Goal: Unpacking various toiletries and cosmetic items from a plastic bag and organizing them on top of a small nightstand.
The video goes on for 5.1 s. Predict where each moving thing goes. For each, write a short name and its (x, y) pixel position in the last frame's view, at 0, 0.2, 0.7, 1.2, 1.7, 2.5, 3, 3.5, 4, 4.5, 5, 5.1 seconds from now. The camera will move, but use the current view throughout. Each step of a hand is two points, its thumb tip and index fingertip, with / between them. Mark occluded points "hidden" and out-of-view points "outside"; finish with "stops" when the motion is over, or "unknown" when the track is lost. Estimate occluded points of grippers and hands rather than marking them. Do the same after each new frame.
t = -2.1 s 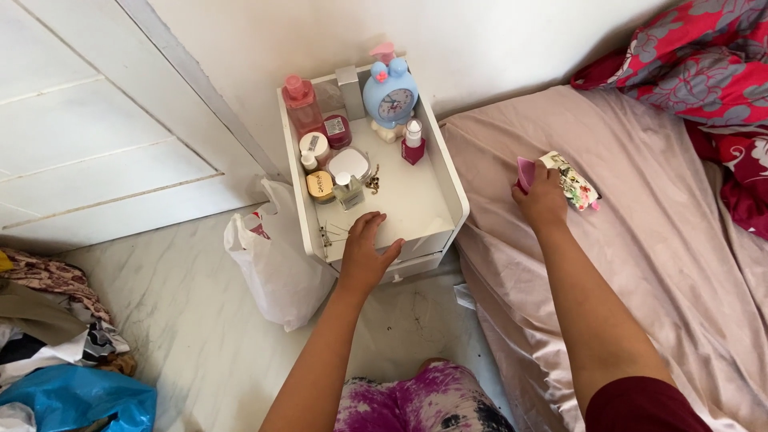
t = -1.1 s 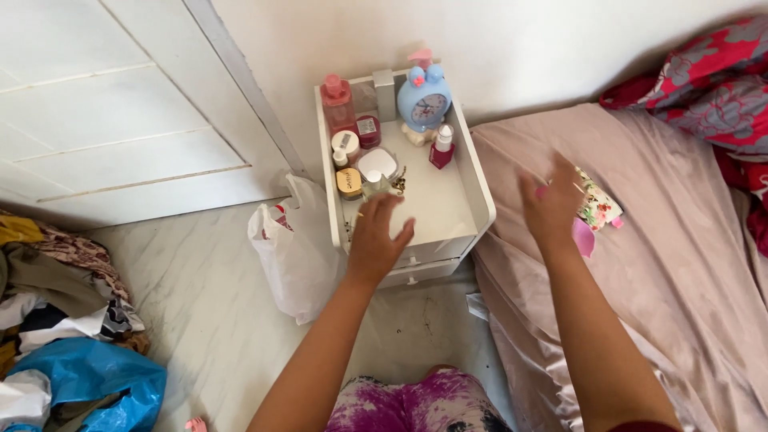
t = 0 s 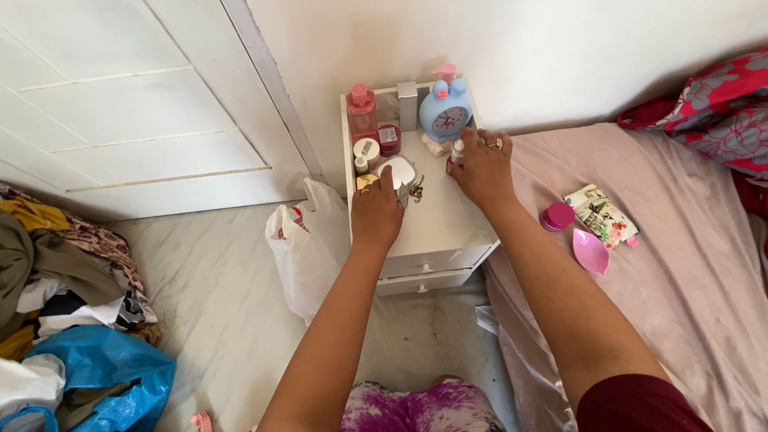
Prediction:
magenta bottle with white cap: (456, 156) (471, 143) (596, 197) (599, 238) (598, 248) stops
clear glass perfume bottle: (400, 192) (400, 192) (400, 190) (399, 189) (412, 184) (578, 236) (619, 278) (621, 280) (626, 289) stops
left hand: (399, 205)/(387, 168) (397, 203)/(388, 169) (399, 204)/(388, 168) (398, 203)/(386, 166) (417, 196)/(402, 158) (484, 233)/(487, 191) (425, 244)/(419, 214) (414, 233)/(407, 203) (388, 209)/(382, 181) (384, 209)/(376, 185) (378, 204)/(377, 191) (378, 204)/(377, 192)
right hand: (452, 167)/(464, 130) (461, 160)/(478, 126) (584, 201)/(624, 175) (586, 242)/(626, 220) (588, 228)/(642, 207) (559, 247)/(579, 239) (606, 284)/(630, 285) (600, 284)/(648, 282) (515, 230)/(555, 212) (394, 199)/(411, 153) (381, 194)/(412, 145) (381, 193)/(412, 143)

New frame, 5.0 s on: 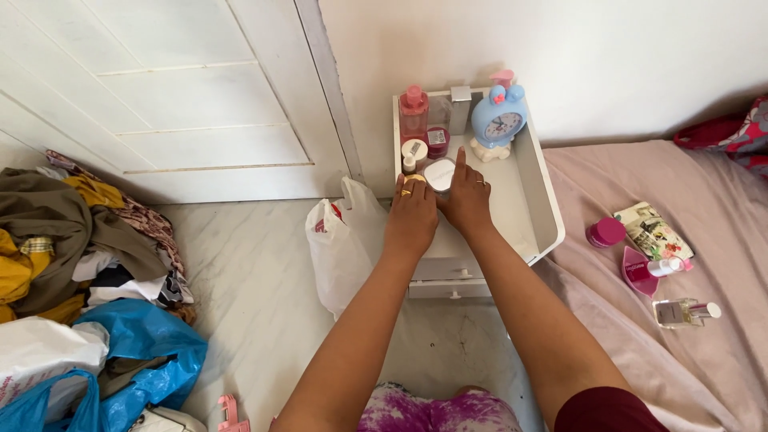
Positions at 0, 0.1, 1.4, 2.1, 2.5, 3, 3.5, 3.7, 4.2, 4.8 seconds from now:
square jar with white lid: (440, 175) (440, 175) (606, 258) (623, 303) (620, 305) (626, 308) stops
small jar with gold lid: (414, 180) (413, 180) (413, 179) (416, 178) (415, 179) (417, 180) (423, 184) (426, 185) (432, 188) (575, 212)
left hand: (428, 204)/(427, 191) (428, 203)/(427, 191) (434, 213)/(428, 193) (434, 212)/(427, 189) (435, 211)/(427, 189) (435, 211)/(432, 186) (431, 209)/(427, 178) (431, 209)/(427, 178) (429, 210)/(428, 179) (450, 222)/(446, 194)
right hand: (426, 194)/(464, 148) (426, 194)/(463, 146) (577, 270)/(647, 250) (599, 310)/(667, 299) (593, 311)/(663, 301) (472, 217)/(480, 190) (425, 207)/(424, 173) (421, 207)/(425, 171) (425, 202)/(435, 168) (554, 226)/(593, 196)

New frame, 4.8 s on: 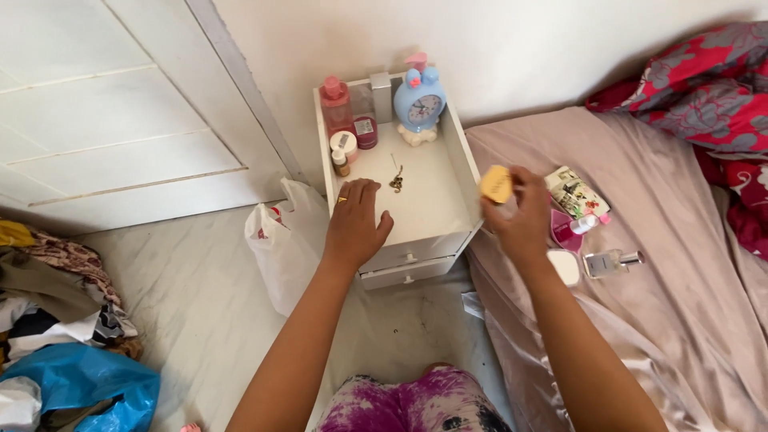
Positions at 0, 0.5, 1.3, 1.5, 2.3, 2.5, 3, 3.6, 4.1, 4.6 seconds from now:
small jar with gold lid: (498, 186) (533, 226) stops
small amber bottle with white cap: (341, 162) (341, 162) (341, 162) (341, 162) (342, 160) (343, 160) (350, 161) (458, 163) (538, 184) (541, 185)
left hand: (385, 213)/(376, 186) (410, 235)/(403, 212) (411, 239)/(404, 215) (412, 238)/(405, 214) (418, 239)/(405, 210) (419, 240)/(405, 210) (417, 239)/(405, 212) (413, 239)/(406, 216) stops
right hand: (482, 202)/(512, 168) (521, 237)/(545, 216) (518, 240)/(546, 214) (521, 223)/(541, 194) (348, 174)/(347, 150) (344, 171)/(346, 150) (348, 169)/(354, 153) (457, 167)/(463, 157) (534, 185)/(545, 179) (536, 186)/(550, 178)

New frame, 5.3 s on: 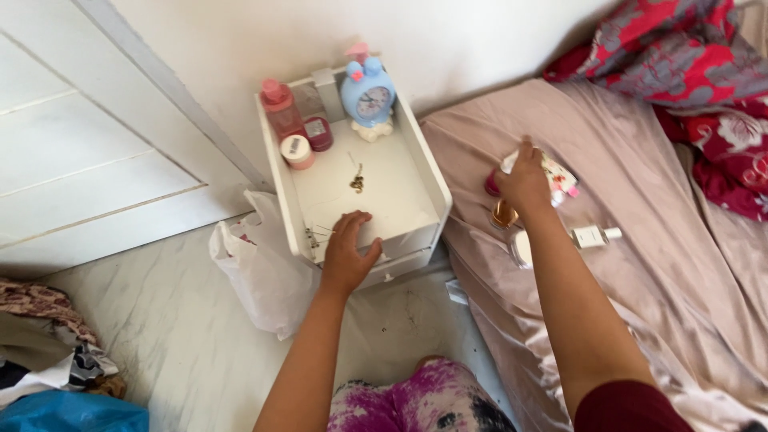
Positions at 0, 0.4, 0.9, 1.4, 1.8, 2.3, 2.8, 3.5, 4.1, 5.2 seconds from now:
pale pink jar with white lid: (296, 151) (296, 151) (298, 151) (299, 154) (323, 149) (458, 165) (461, 163) hidden hidden (484, 172)
left hand: (378, 241)/(368, 218) (377, 242)/(367, 218) (380, 240)/(367, 215) (382, 242)/(366, 211) (380, 241)/(371, 217) (381, 241)/(369, 216) (379, 240)/(369, 218) (379, 242)/(370, 219) (384, 244)/(376, 220) (384, 248)/(376, 232)
right hand: (501, 174)/(528, 137) (361, 154)/(362, 128) (300, 171)/(304, 137) (295, 167)/(301, 132) (327, 169)/(325, 124) (448, 179)/(470, 146) (456, 175)/(466, 144) (468, 175)/(481, 161) (465, 143)/(486, 121) (325, 155)/(334, 126)

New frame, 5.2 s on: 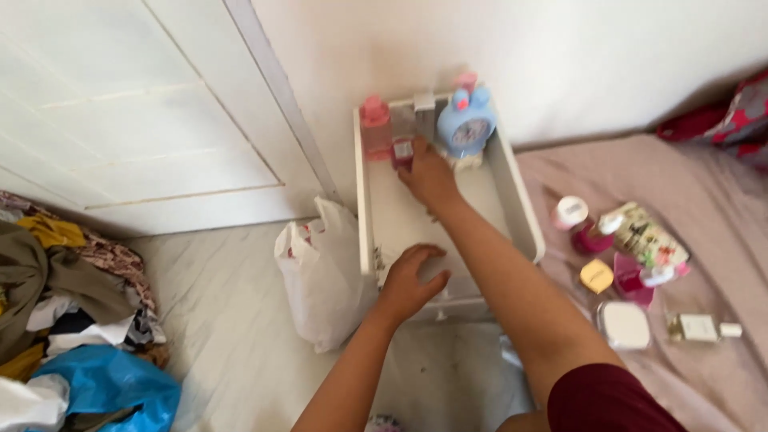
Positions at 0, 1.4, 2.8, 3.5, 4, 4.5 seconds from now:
dark red jar with barcode label: (403, 154) (568, 191) (622, 315) hidden hidden hidden
right hand: (400, 166)/(416, 138) (555, 204)/(601, 164) (611, 321)/(646, 285) (477, 117)/(504, 64) (472, 136)/(472, 70) (472, 135)/(473, 78)

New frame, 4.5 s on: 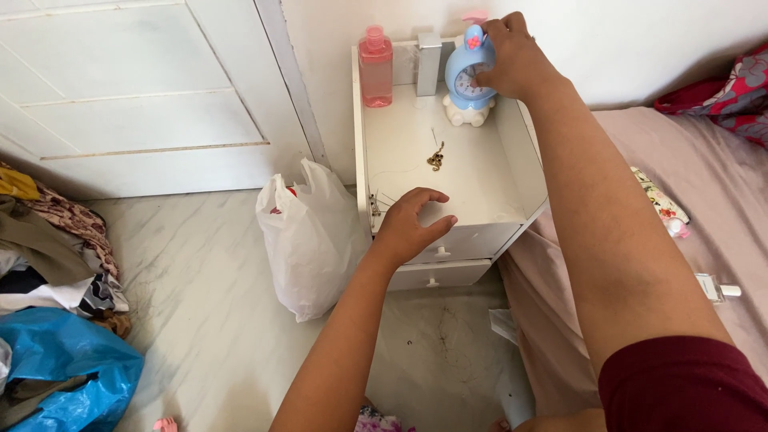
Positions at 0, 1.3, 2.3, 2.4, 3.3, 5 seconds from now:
blue bunny alarm clock: (470, 76) (558, 140) (646, 97) (634, 106) (622, 121) (619, 109)
white lotion bottle with pink pump: (475, 20) (475, 20) (475, 20) (475, 20) (475, 20) (473, 55)
left hand: (453, 221)/(444, 203) (458, 220)/(450, 202) (467, 217)/(455, 199) (468, 218)/(455, 198) (473, 215)/(457, 195) (465, 215)/(450, 184)
right hand: (482, 87)/(485, 23) (553, 131)/(562, 104) (629, 95)/(675, 60) (618, 109)/(660, 71) (617, 131)/(650, 85) (481, 34)/(484, 28)

